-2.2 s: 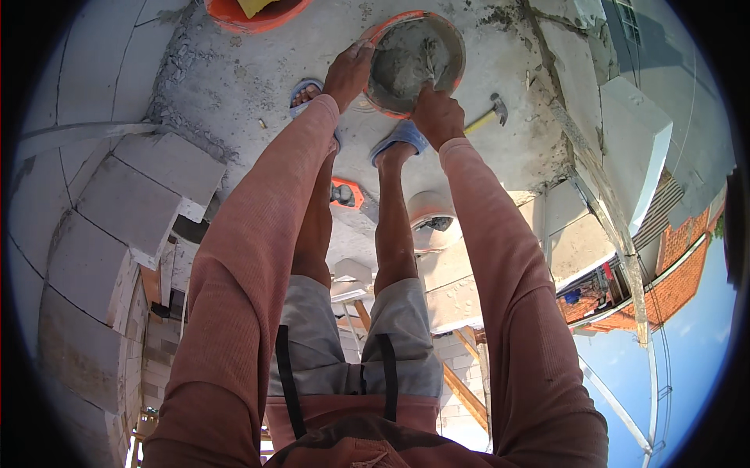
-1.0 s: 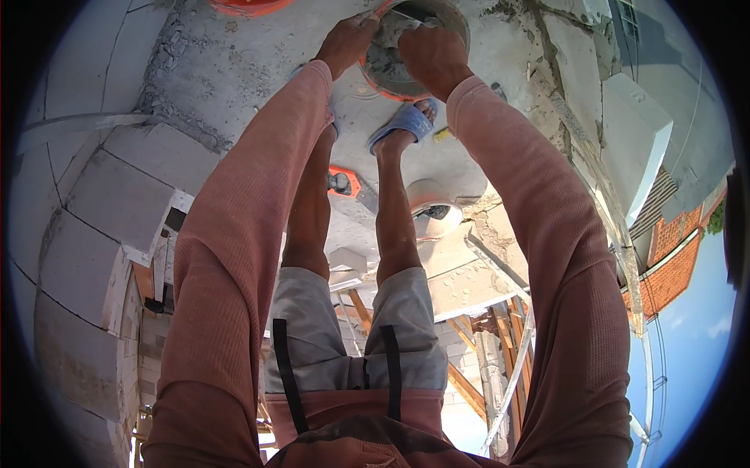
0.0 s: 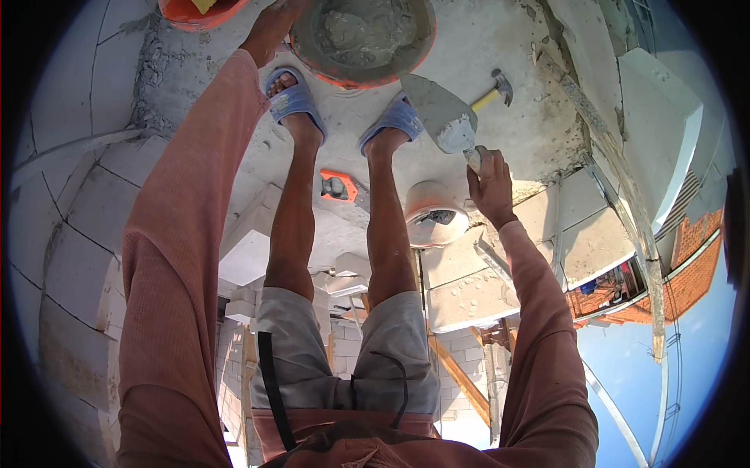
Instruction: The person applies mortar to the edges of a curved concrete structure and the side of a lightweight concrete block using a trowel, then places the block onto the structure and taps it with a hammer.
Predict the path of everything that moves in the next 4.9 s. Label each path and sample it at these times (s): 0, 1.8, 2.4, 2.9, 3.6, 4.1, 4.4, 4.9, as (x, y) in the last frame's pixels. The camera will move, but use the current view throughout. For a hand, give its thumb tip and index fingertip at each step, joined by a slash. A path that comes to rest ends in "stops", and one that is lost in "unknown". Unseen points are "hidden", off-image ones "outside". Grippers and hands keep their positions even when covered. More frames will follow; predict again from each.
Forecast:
orange bucket of mortar: (362, 33) (369, 32) (379, 29) (384, 4) outside outside stops
wooden-handled trowel: (452, 129) (395, 65) (389, 79) (394, 54) (405, 70) (421, 63) (564, 0) outside
left hand: outside outside/(313, 4) outside outside outside outside (317, 15)/outside (369, 22)/outside
right hand: (467, 164)/(475, 140) (424, 53)/(382, 58) (378, 108)/(397, 104) (373, 62)/(368, 74) (397, 116)/(386, 115) (431, 111)/(410, 105) (525, 12)/(530, 7) outside

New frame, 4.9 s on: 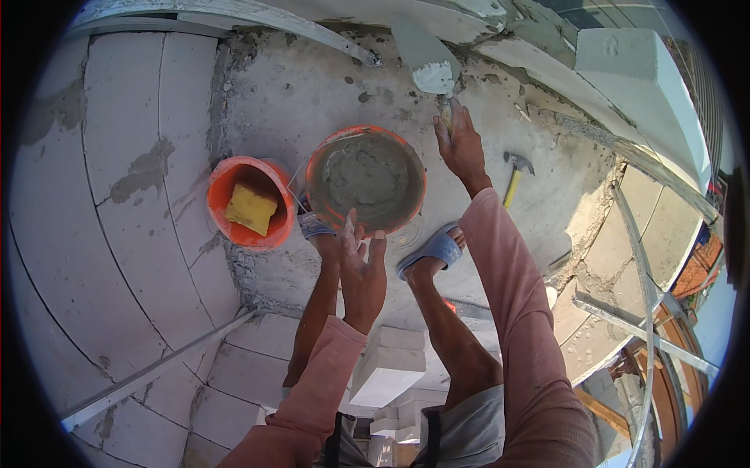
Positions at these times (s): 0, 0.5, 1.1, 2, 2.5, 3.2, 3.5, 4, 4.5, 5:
wooden-handled trowel: (435, 75) (372, 28) (479, 67) (397, 211) (411, 166) outside outside (550, 86) (374, 199) (464, 158)
left hand: (380, 228)/(349, 208) (376, 224)/(348, 206) (390, 223)/(361, 204) (303, 372)/(272, 344) (330, 354)/(298, 329) (317, 344)/(283, 314) (317, 344)/(283, 314) (319, 345)/(289, 314) (323, 345)/(294, 316) (324, 341)/(295, 313)
right hand: (435, 113)/(451, 91) (394, 65)/(409, 42) (470, 106)/(490, 91) (387, 243)/(390, 244) (421, 231)/(406, 211) outside (467, 10)/(471, 13) (517, 145)/(535, 135) (361, 223)/(376, 218) (471, 231)/(448, 210)

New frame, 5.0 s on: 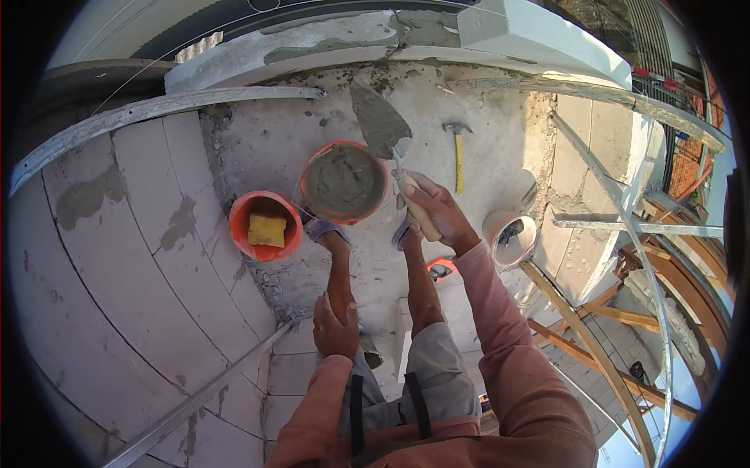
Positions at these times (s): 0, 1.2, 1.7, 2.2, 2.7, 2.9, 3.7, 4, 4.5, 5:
wooden-handled trowel: (391, 143) (389, 195) (371, 204) (369, 151) (256, 48) (249, 47) (383, 111) (374, 197) (367, 216) (225, 120)
left hand: (351, 305)/(323, 291) (343, 298)/(315, 282) (360, 303)/(331, 292) (363, 304)/(334, 294) (368, 294)/(338, 288) (368, 293)/(338, 287) (360, 298)/(332, 289) unknown
right hand: (408, 181)/(396, 176) (403, 224)/(407, 215) (380, 225)/(388, 231) (387, 182)/(380, 181) (263, 60)/(273, 53) (261, 62)/(269, 60) (385, 160)/(395, 150) (377, 227)/(387, 216) (373, 244)/(379, 246) (234, 156)/(242, 135)

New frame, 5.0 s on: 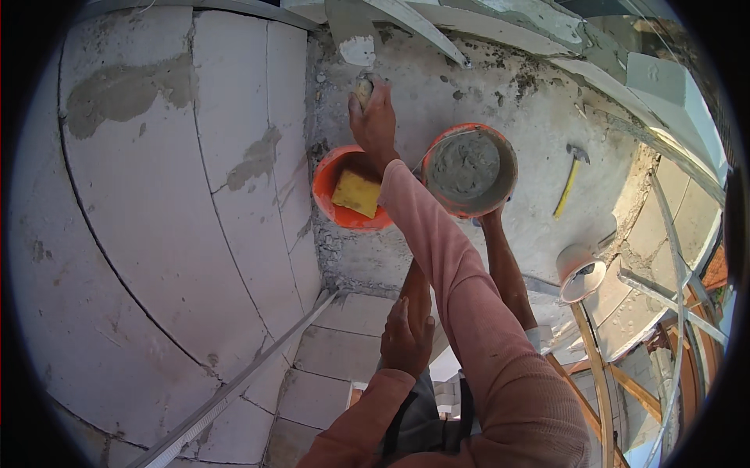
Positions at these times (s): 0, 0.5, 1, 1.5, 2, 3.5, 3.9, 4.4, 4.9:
wooden-handled trowel: (356, 49) (382, 38) (398, 149) (482, 190) (505, 207) (501, 196) (486, 209) (369, 88) (377, 86)
left hand: (430, 318)/(405, 298) (431, 321)/(405, 300) (435, 313)/(411, 292) (439, 310)/(416, 290) (442, 306)/(417, 288) (456, 304)/(431, 284) (452, 308)/(428, 288) (440, 313)/(414, 294) (438, 315)/(411, 298)
right hand: (354, 95)/(373, 74) (375, 70)/(391, 58) (419, 198)/(429, 171) (472, 209)/(482, 206) (504, 235)/(499, 233) (504, 224)/(511, 217) (481, 228)/(482, 232) (371, 138)/(381, 121) (390, 125)/(394, 105)

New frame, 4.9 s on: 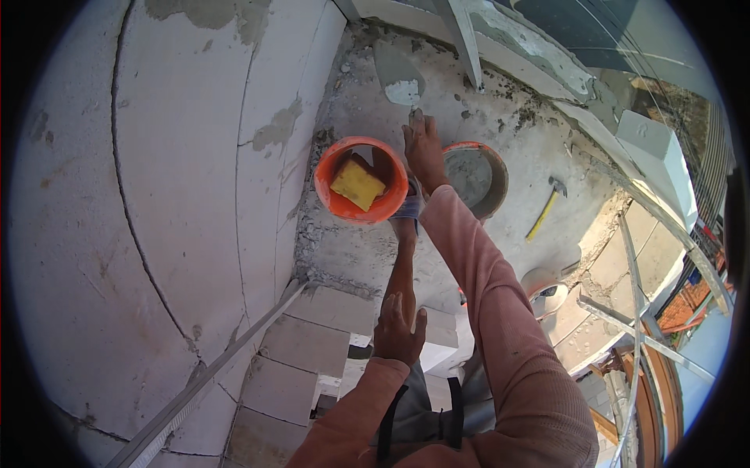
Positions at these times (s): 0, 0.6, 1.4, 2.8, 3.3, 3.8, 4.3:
wooden-handled trowel: (403, 89) (468, 198) (478, 7) (479, 13) (551, 106) (499, 208) (470, 222)
left hand: (422, 311)/(397, 292) (429, 306)/(407, 285) (447, 297)/(423, 280) (448, 298)/(426, 279) (443, 300)/(423, 279) (425, 304)/(411, 280) (417, 317)/(405, 293)
right hand: (406, 127)/(413, 109) (457, 217)/(466, 217) (478, 14)/(482, 12) (501, 42)/(504, 42) (566, 136)/(554, 141) (484, 224)/(492, 226) (469, 245)/(474, 248)

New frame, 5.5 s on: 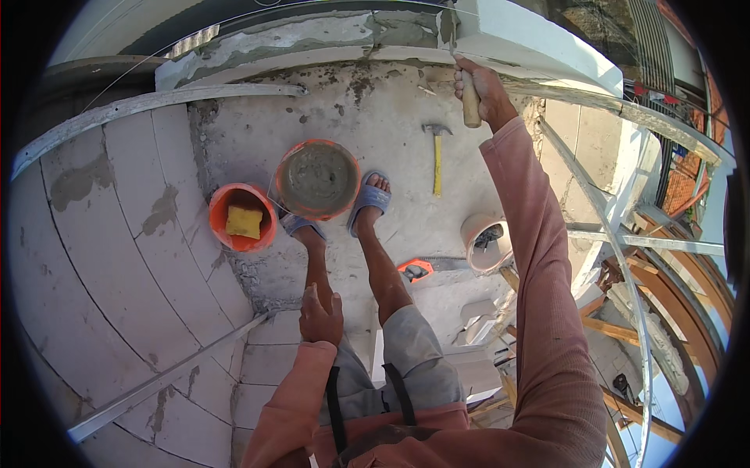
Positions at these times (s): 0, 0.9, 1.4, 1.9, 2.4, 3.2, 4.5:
wooden-handled trowel: (451, 42) (574, 62) (511, 14) (602, 108) (327, 204) (362, 230) hidden
long white lightweight concrete block: (397, 337) (397, 337) (397, 337) (397, 337) (397, 337) (397, 337) (381, 342)
left hand: (336, 296)/(312, 282) (338, 288)/(315, 275) (349, 289)/(326, 279) (315, 294)/(307, 288) (259, 336)/(256, 326) (329, 231)/(316, 223) (403, 306)/(395, 302)
right hand: (455, 53)/(456, 65) (597, 92)/(587, 94) (568, 24)/(542, 1) (606, 162)/(608, 140) (325, 220)/(330, 223) (351, 355)/(342, 351) (369, 373)/(363, 369)

